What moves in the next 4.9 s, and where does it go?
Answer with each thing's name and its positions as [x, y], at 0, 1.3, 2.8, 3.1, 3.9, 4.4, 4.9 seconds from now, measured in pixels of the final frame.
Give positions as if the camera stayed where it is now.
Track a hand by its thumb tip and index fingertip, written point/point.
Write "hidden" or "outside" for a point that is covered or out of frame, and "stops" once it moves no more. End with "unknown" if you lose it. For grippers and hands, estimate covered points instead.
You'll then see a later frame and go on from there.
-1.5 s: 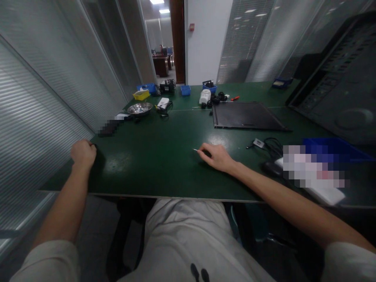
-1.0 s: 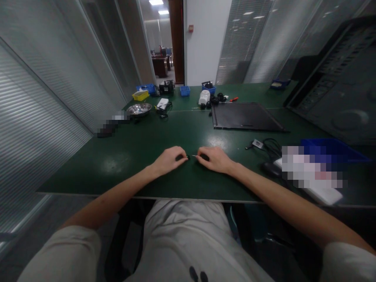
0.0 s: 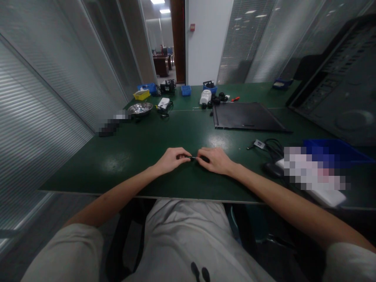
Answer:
small black plastic part: [192, 158] [189, 161] [104, 143] [101, 143] [93, 144] [136, 148] [184, 152]
left hand: [190, 160]/[192, 158] [185, 154]/[186, 154] [108, 143]/[107, 140] unknown

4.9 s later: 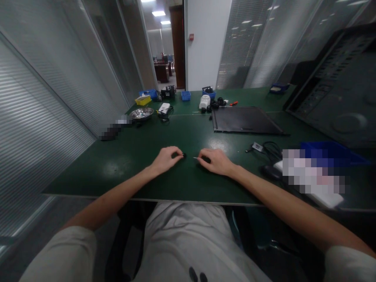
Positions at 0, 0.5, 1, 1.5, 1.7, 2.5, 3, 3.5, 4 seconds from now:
small black plastic part: [184, 155] [192, 161] [193, 162] [193, 162] [193, 163] [190, 164] [190, 162] [190, 158] [108, 146]
left hand: [181, 157]/[181, 157] [191, 163]/[191, 159] [191, 163]/[193, 161] [191, 165]/[196, 162] [192, 165]/[196, 162] [187, 157]/[189, 154] [188, 160]/[194, 157] [189, 161]/[190, 157] [110, 148]/[112, 145]

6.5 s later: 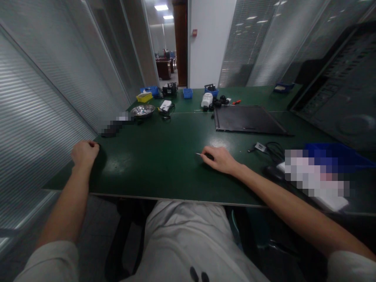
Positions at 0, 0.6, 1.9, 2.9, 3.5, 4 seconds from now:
small black plastic part: [99, 145] [136, 142] [195, 159] stops
left hand: [98, 144]/[96, 146] [134, 143]/[135, 140] [195, 164]/[198, 161] [195, 164]/[199, 162] [193, 156]/[196, 155] [191, 155]/[195, 155]

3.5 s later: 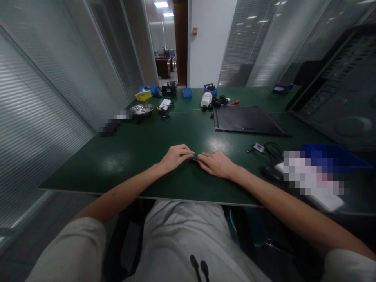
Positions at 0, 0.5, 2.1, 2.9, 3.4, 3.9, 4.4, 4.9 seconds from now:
small thin metal tool: [197, 161] [198, 160] [201, 152] [201, 153] [201, 153] [200, 153] [200, 157] [199, 159]
small black plastic part: [194, 161] [194, 161] [94, 145] [90, 144] [91, 146] [91, 145] [188, 157] [194, 160]
left hand: [193, 156]/[195, 155] [190, 155]/[194, 155] [93, 144]/[91, 143] [89, 144]/[86, 146] [90, 145]/[83, 147] [93, 145]/[91, 145] [184, 158]/[184, 158] [193, 161]/[194, 157]
right hand: [199, 162]/[200, 162] [199, 163]/[200, 162] [204, 155]/[203, 156] [203, 155]/[203, 157] [203, 156]/[203, 157] [202, 156]/[203, 157] [201, 159]/[202, 159] [201, 161]/[202, 161]

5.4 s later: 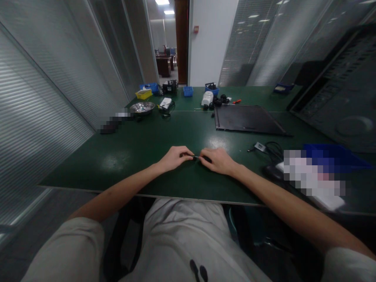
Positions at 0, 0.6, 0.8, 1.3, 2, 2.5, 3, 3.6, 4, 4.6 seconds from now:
small black plastic part: [194, 158] [195, 159] [195, 160] [194, 159] [194, 159] [175, 148] [94, 143] stops
left hand: [193, 158]/[194, 157] [194, 160]/[195, 159] [194, 159]/[196, 158] [192, 154]/[193, 155] [194, 162]/[197, 159] [172, 149]/[175, 146] [94, 144]/[90, 143] [94, 142]/[92, 141] [92, 142]/[90, 142] [93, 143]/[90, 143]

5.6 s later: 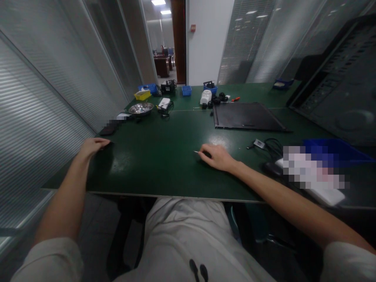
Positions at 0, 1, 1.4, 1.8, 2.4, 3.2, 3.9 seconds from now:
small black plastic part: [111, 143] [192, 157] [192, 157] [192, 159] [193, 159] [192, 159] [154, 139]
left hand: [120, 141]/[117, 142] [191, 158]/[191, 156] [191, 157]/[192, 156] [191, 159]/[193, 158] [193, 159]/[195, 158] [190, 155]/[195, 154] [154, 142]/[155, 139]

